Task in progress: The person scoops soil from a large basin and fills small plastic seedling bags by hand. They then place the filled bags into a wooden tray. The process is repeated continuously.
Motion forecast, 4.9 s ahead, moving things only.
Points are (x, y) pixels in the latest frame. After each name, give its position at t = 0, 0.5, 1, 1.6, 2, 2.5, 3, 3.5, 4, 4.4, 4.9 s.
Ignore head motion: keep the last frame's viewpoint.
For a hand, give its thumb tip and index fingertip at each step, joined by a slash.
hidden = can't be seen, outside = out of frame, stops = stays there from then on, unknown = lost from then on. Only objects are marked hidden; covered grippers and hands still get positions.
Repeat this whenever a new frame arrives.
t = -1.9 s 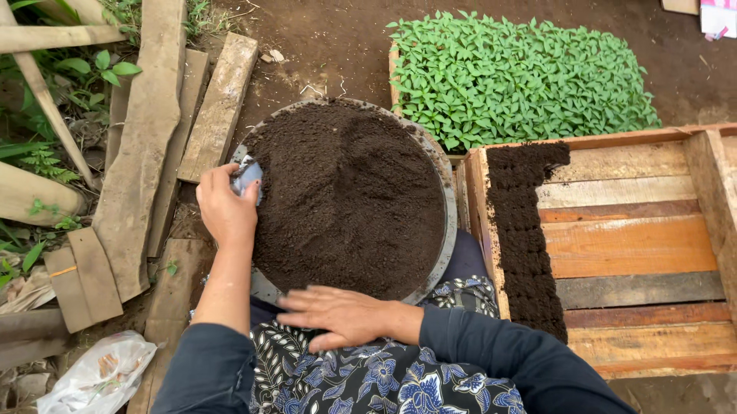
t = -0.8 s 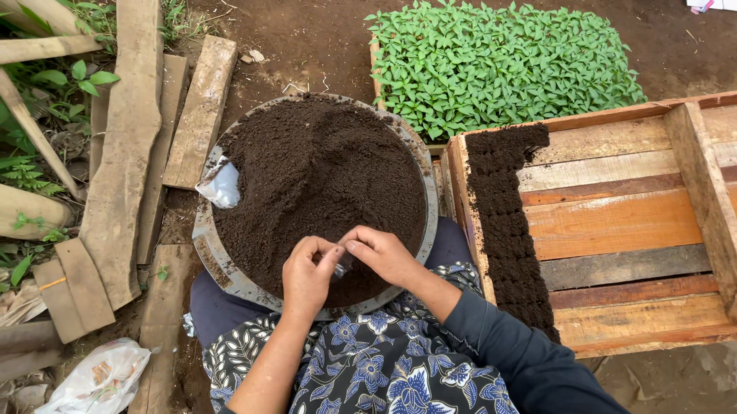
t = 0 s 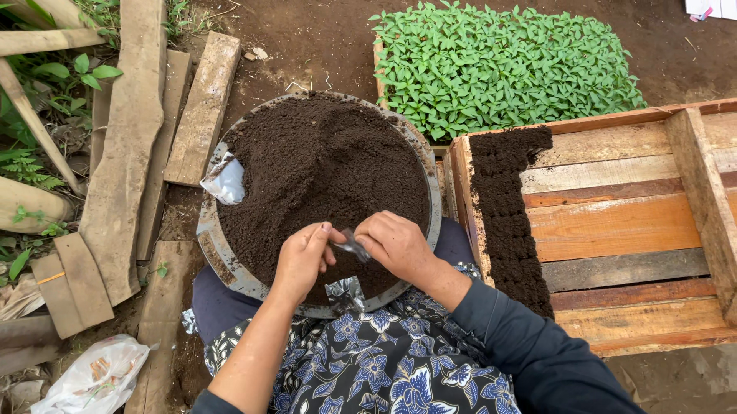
small clear plastic seedling bag: (351, 244) (334, 237) (340, 236) (347, 235) (340, 233) (332, 237) (315, 228) (325, 230) (306, 235) (315, 229) (373, 208)
left hand: (325, 224)/(342, 237) (317, 236)/(331, 229) (364, 240)/(348, 239) (330, 228)/(336, 212) (312, 228)/(324, 211) (302, 228)/(321, 213) (273, 222)/(308, 211) (287, 218)/(318, 209) (266, 229)/(298, 217) (269, 227)/(305, 208) (325, 202)/(359, 180)
right hand: (354, 235)/(356, 237) (384, 171)/(374, 162) (358, 163)/(343, 172) (353, 236)/(358, 226) (344, 241)/(339, 231) (371, 227)/(363, 216) (335, 217)/(331, 194) (335, 218)/(330, 212) (336, 226)/(336, 189) (328, 215)/(324, 213) (361, 224)/(365, 193)

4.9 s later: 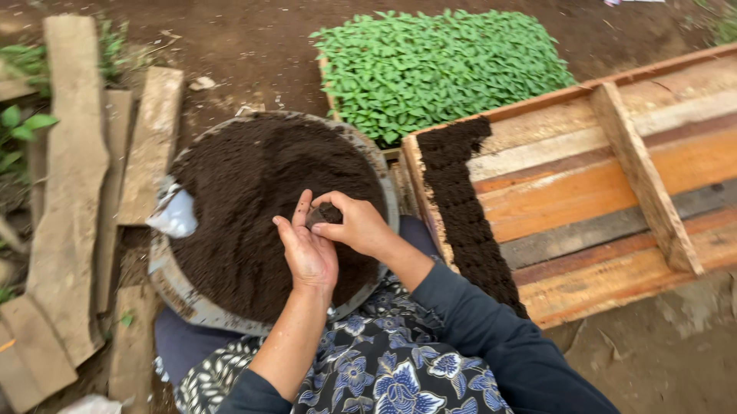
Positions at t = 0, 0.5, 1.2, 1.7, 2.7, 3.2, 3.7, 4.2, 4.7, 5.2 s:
small clear plastic seedling bag: (324, 217) (489, 147) (473, 144) hidden hidden hidden hidden hidden hidden hidden
small clear plastic seedling bag: (317, 305) (317, 304) (344, 255) (324, 254) (283, 246) (292, 252) (294, 247) (295, 243) (259, 256) (262, 249)
left hand: (274, 219)/(307, 192) (316, 306)/(290, 297) (331, 250)/(333, 246) (306, 250)/(313, 245) (262, 250)/(271, 251) (279, 258)/(285, 247) (307, 244)/(302, 262) (276, 246)/(274, 228) (217, 256)/(247, 237) (216, 253)/(254, 229)
right hand: (314, 235)/(314, 204) (483, 150)/(491, 140) (472, 146)/(476, 137) (350, 224)/(336, 202) (299, 225)/(295, 215) (305, 167)/(287, 178) (288, 192)/(278, 204) (304, 252)/(308, 239) (286, 241)/(283, 205) (270, 236)/(266, 231)

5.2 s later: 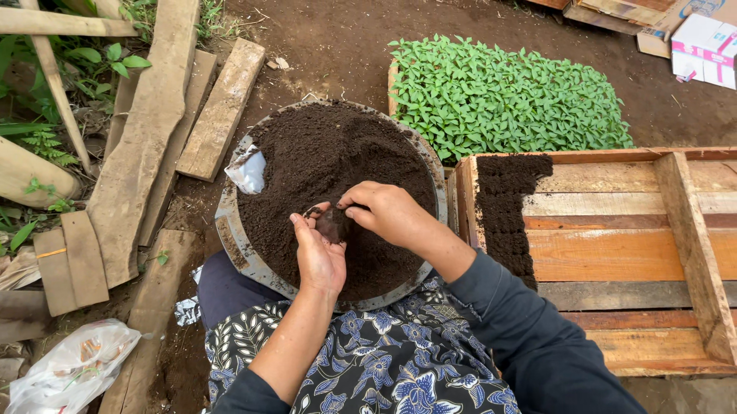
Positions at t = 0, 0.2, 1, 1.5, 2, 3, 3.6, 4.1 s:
small clear plastic seedling bag: (333, 224) (344, 221) (544, 178) (532, 190) hidden hidden hidden hidden
small clear plastic seedling bag: hidden hidden hidden hidden hidden hidden (309, 214) (360, 247)
left hand: (290, 217)/(325, 205) (298, 214)/(333, 196) (384, 232)/(390, 221) (334, 258)/(339, 247) (341, 272)/(344, 256) (254, 170)/(239, 165) (300, 202)/(306, 197) (376, 244)/(348, 221)
right hand: (346, 214)/(343, 209) (349, 210)/(347, 203) (536, 183)/(541, 176) (543, 184)/(541, 179) (527, 188)/(541, 176) (338, 229)/(331, 201) (367, 215)/(358, 203) (365, 238)/(362, 244)

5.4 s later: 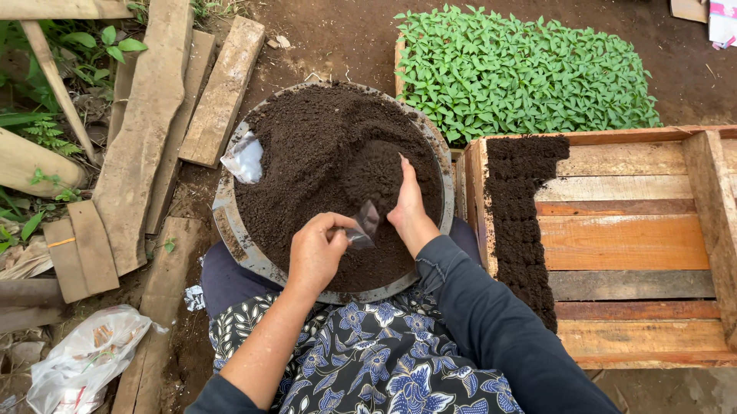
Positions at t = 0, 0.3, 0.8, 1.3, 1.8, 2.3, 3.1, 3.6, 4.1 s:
small clear plastic seedling bag: (357, 238) (363, 236) (371, 232) (363, 230) (324, 212) (332, 203) (441, 181) (571, 165) (554, 167)
small clear plastic seedling bag: (368, 215) (368, 215) (368, 215) (368, 215) (368, 215) (368, 215) (368, 215) (426, 254) (458, 237)
left hand: (341, 234)/(354, 226) (369, 242)/(364, 230) (383, 233)/(380, 222) (343, 227)/(345, 208) (289, 201)/(314, 192) (288, 194)/(324, 189) (394, 199)/(396, 181) (364, 266)/(362, 262) (382, 245)/(384, 239)
right hand: (406, 157)/(400, 164) (400, 154)/(375, 152) (389, 245)/(384, 220) (363, 238)/(372, 228) (354, 200)/(365, 164) (348, 195)/(339, 182) (433, 188)/(439, 165) (567, 167)/(578, 165) (560, 167)/(560, 163)

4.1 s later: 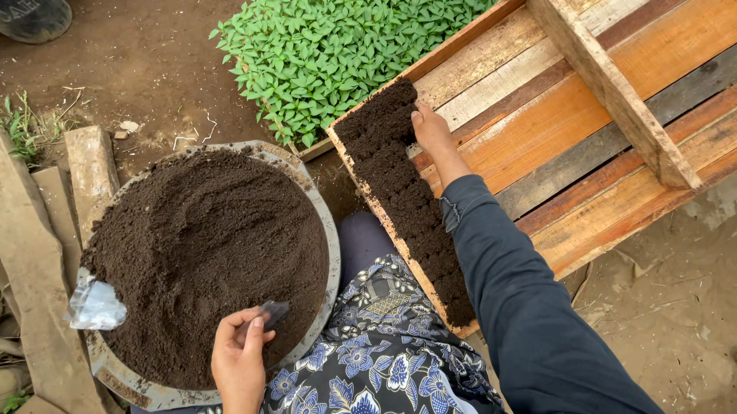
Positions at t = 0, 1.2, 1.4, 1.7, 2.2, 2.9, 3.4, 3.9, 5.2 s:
small clear plastic seedling bag: (271, 314) outside outside outside outside outside outside outside (129, 378)
left hand: (256, 322)/(257, 314) (231, 344)/(220, 329) (210, 349)/(213, 344) (213, 370)/(150, 367) (170, 339)/(183, 337) (219, 328)/(214, 312) (238, 321)/(233, 309) (166, 340)/(188, 313) (167, 319)/(212, 259)
right hand: (415, 112)/(417, 104) (230, 321)/(233, 319) (222, 341)/(222, 336) (215, 343)/(223, 342) (212, 275)/(204, 266) (176, 236)/(161, 256) (231, 337)/(211, 317) (237, 337)/(203, 284) (221, 312)/(209, 275)

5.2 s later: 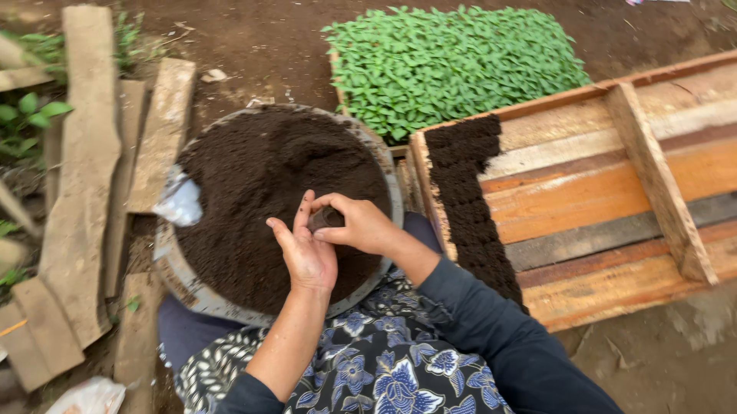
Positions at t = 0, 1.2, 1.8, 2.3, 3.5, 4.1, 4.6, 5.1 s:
small clear plastic seedling bag: (326, 220) (493, 147) hidden hidden hidden hidden hidden hidden
small clear plastic seedling bag: hidden hidden hidden (165, 204) (299, 249) (290, 235) (297, 246) hidden
left hand: (267, 224)/(311, 193) (299, 241)/(315, 234) (263, 277)/(269, 261) (171, 219)/(138, 208) (311, 247)/(288, 243) (272, 239)/(274, 239) (288, 253)/(292, 236) (315, 247)/(306, 260)
right hand: (315, 235)/(311, 203) (501, 140)/(499, 134) (355, 210)/(346, 188) (241, 329)/(214, 300) (305, 247)/(306, 252) (326, 213)/(324, 203) (319, 167)/(298, 172) (297, 217)/(283, 205)

